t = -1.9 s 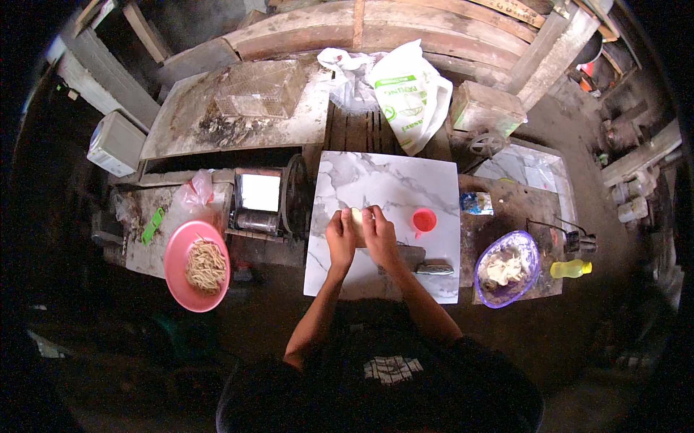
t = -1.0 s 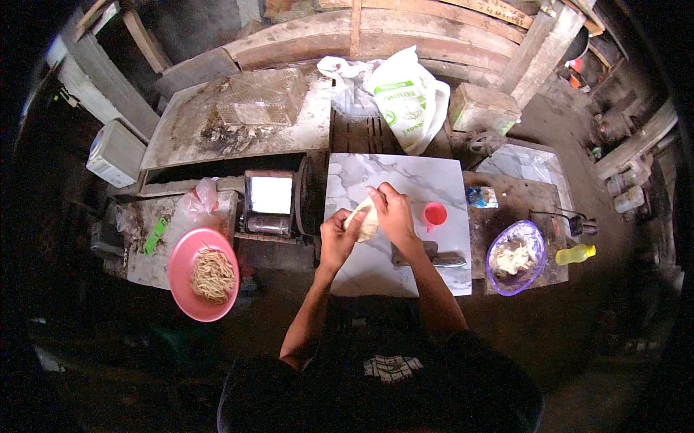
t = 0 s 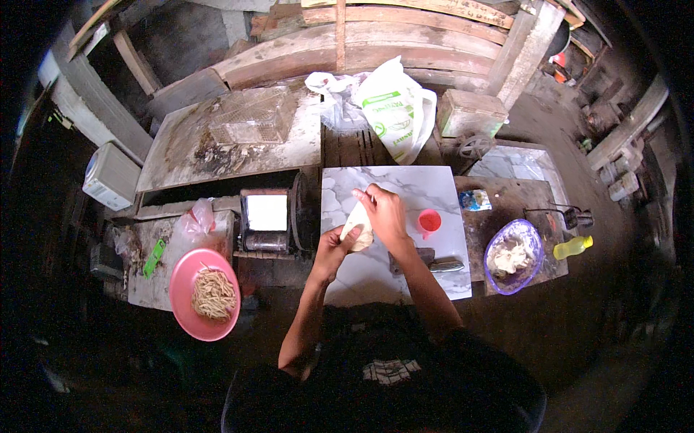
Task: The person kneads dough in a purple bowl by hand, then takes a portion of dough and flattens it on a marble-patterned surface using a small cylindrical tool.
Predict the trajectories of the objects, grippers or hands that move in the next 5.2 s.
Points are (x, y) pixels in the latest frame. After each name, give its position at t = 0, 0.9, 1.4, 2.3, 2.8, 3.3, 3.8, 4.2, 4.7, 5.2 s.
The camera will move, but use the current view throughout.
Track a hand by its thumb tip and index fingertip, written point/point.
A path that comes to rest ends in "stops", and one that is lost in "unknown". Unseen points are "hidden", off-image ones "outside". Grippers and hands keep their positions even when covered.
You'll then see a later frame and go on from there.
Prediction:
piece of pale dough: (358, 227) (353, 222) (350, 224) (360, 219) (357, 220) (368, 228) (364, 231) (371, 223) (370, 229) (365, 225)
left hand: (359, 233)/(365, 232) (338, 218)/(346, 217) (336, 216)/(344, 219) (353, 211)/(358, 214) (340, 195)/(346, 192) (360, 213)/(362, 223) (352, 216)/(354, 215) (360, 220)/(362, 218) (363, 220)/(367, 219) (354, 220)/(364, 216)
right hand: (359, 196)/(373, 206) (356, 211)/(358, 209) (357, 215)/(362, 218) (362, 206)/(361, 212) (359, 204)/(357, 201) (365, 203)/(369, 205) (365, 207)/(362, 207) (369, 199)/(374, 206) (366, 204)/(373, 212) (366, 196)/(375, 206)

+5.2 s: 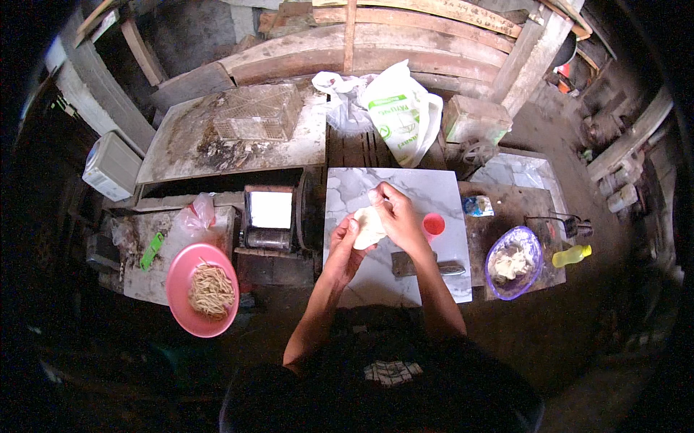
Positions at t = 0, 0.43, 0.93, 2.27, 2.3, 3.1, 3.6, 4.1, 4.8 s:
piece of pale dough: (368, 227) (371, 236) (370, 248) (371, 223) (370, 221) hidden hidden hidden (367, 243)
small red plastic cup: (433, 224) (433, 224) (433, 224) (433, 224) (433, 224) (433, 224) (433, 224) (433, 224) (412, 235)
left hand: (356, 221)/(367, 217) (365, 235)/(369, 237) (375, 262)/(371, 254) (342, 238)/(347, 235) (340, 236)/(344, 233) (334, 274)/(339, 272) (339, 272)/(342, 270) (360, 257)/(369, 251) (351, 247)/(346, 236)
right hand: (370, 198)/(378, 208) (372, 206)/(386, 212) (371, 223)/(387, 236) (374, 245)/(378, 235) (373, 242)/(377, 232) (353, 266)/(356, 246) (350, 264)/(366, 236) (371, 248)/(373, 223) (396, 253)/(418, 231)

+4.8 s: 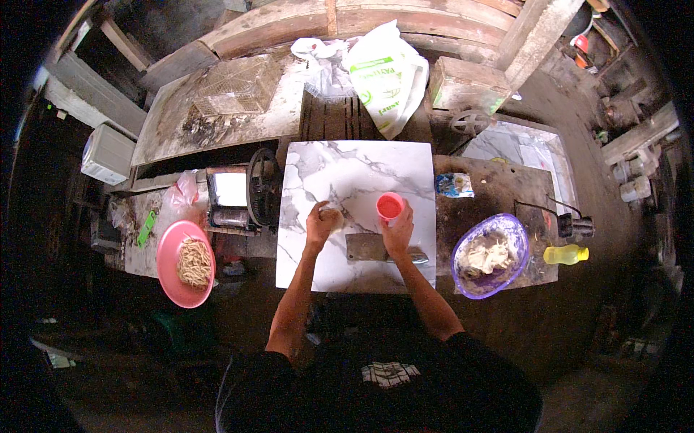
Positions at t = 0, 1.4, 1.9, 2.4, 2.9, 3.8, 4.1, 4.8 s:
piece of pale dough: (332, 219) (317, 216) (317, 216) (327, 216) (335, 216) (332, 213) (335, 213) (341, 213)
small red plastic cup: (390, 208) (351, 205) (356, 219) (374, 209) (390, 201) (382, 211) (382, 211) (377, 205)
left hand: (334, 216)/(329, 204) (360, 254)/(359, 241) (349, 251)/(348, 241) (345, 253)/(345, 244) (355, 237)/(348, 221) (345, 233)/(332, 217) (336, 235)/(323, 221) (353, 232)/(343, 211)
right hand: (380, 223)/(404, 202) (355, 210)/(356, 205) (362, 228)/(360, 211) (347, 214)/(347, 208) (399, 199)/(399, 190) (350, 236)/(342, 219) (346, 237)/(341, 219) (370, 220)/(390, 196)

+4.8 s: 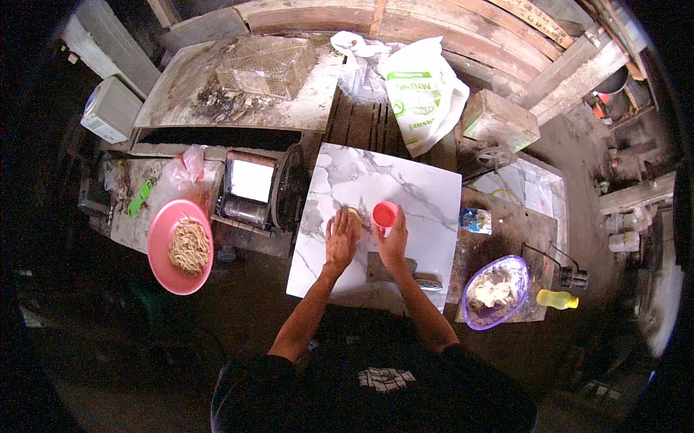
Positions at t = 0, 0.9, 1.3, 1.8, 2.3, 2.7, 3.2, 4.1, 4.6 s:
small red plastic cup: (385, 216) (356, 220) (360, 206) (360, 217) (352, 221) (344, 231) (349, 225) (355, 217) (353, 219)
left hand: (355, 238)/(349, 216) (362, 263)/(356, 243) (355, 242)/(345, 222) (358, 256)/(344, 232) (343, 253)/(337, 235) (331, 247)/(327, 234) (336, 242)/(333, 228) (345, 258)/(348, 237) (339, 257)/(343, 240)
right hand: (375, 230)/(399, 211) (353, 237)/(350, 208) (357, 222)/(357, 193) (358, 233)/(361, 205) (354, 238)/(348, 214) (350, 245)/(340, 227) (355, 244)/(346, 224) (356, 235)/(350, 208) (352, 240)/(348, 214)

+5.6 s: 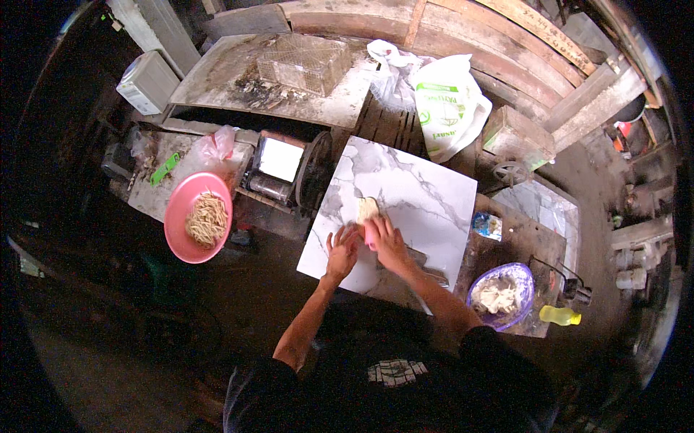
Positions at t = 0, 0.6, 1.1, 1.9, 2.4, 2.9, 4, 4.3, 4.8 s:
small red plastic cup: (372, 233) (378, 233) (365, 231) (366, 220) (372, 234) (373, 241) (378, 215) (391, 229) (379, 208)
left hand: (353, 251)/(357, 236) (359, 254)/(365, 236) (345, 255)/(349, 240) (355, 249)/(358, 235) (350, 250)/(352, 236) (356, 243)/(359, 227) (357, 238)/(362, 224) (367, 250)/(370, 231) (356, 252)/(362, 237)
right hand: (373, 248)/(369, 224) (382, 247)/(377, 222) (368, 246)/(363, 224) (370, 234)/(364, 210) (371, 249)/(370, 223) (373, 257)/(371, 231) (371, 235)/(374, 204) (387, 246)/(398, 220) (374, 227)/(374, 197)

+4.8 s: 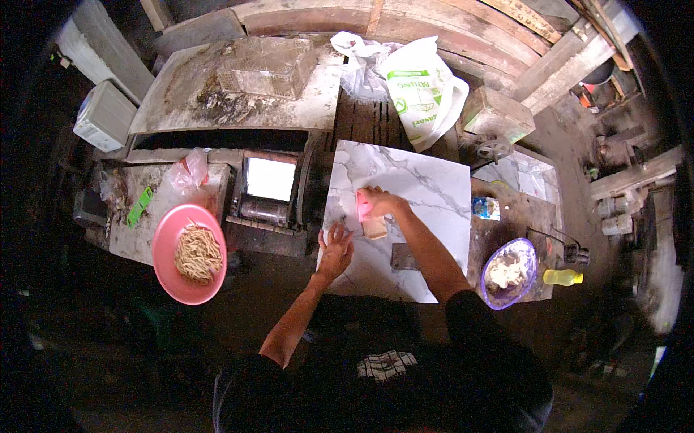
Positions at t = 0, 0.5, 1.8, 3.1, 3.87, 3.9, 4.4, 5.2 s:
small red plastic cup: (364, 204) (367, 220) (367, 217) (356, 212) (361, 206) (361, 206) (373, 210) (355, 192)
left hand: (351, 252)/(354, 235) (351, 249)/(354, 235) (348, 252)/(345, 237) (347, 249)/(348, 233) (349, 246)/(349, 231) (350, 245)/(350, 230) (363, 241)/(357, 222) (354, 250)/(353, 231)
right hand: (363, 224)/(357, 193) (370, 238)/(367, 210) (372, 232)/(364, 206) (357, 231)/(347, 207) (359, 228)/(352, 203) (358, 224)/(351, 200) (374, 226)/(370, 201) (356, 211)/(349, 185)

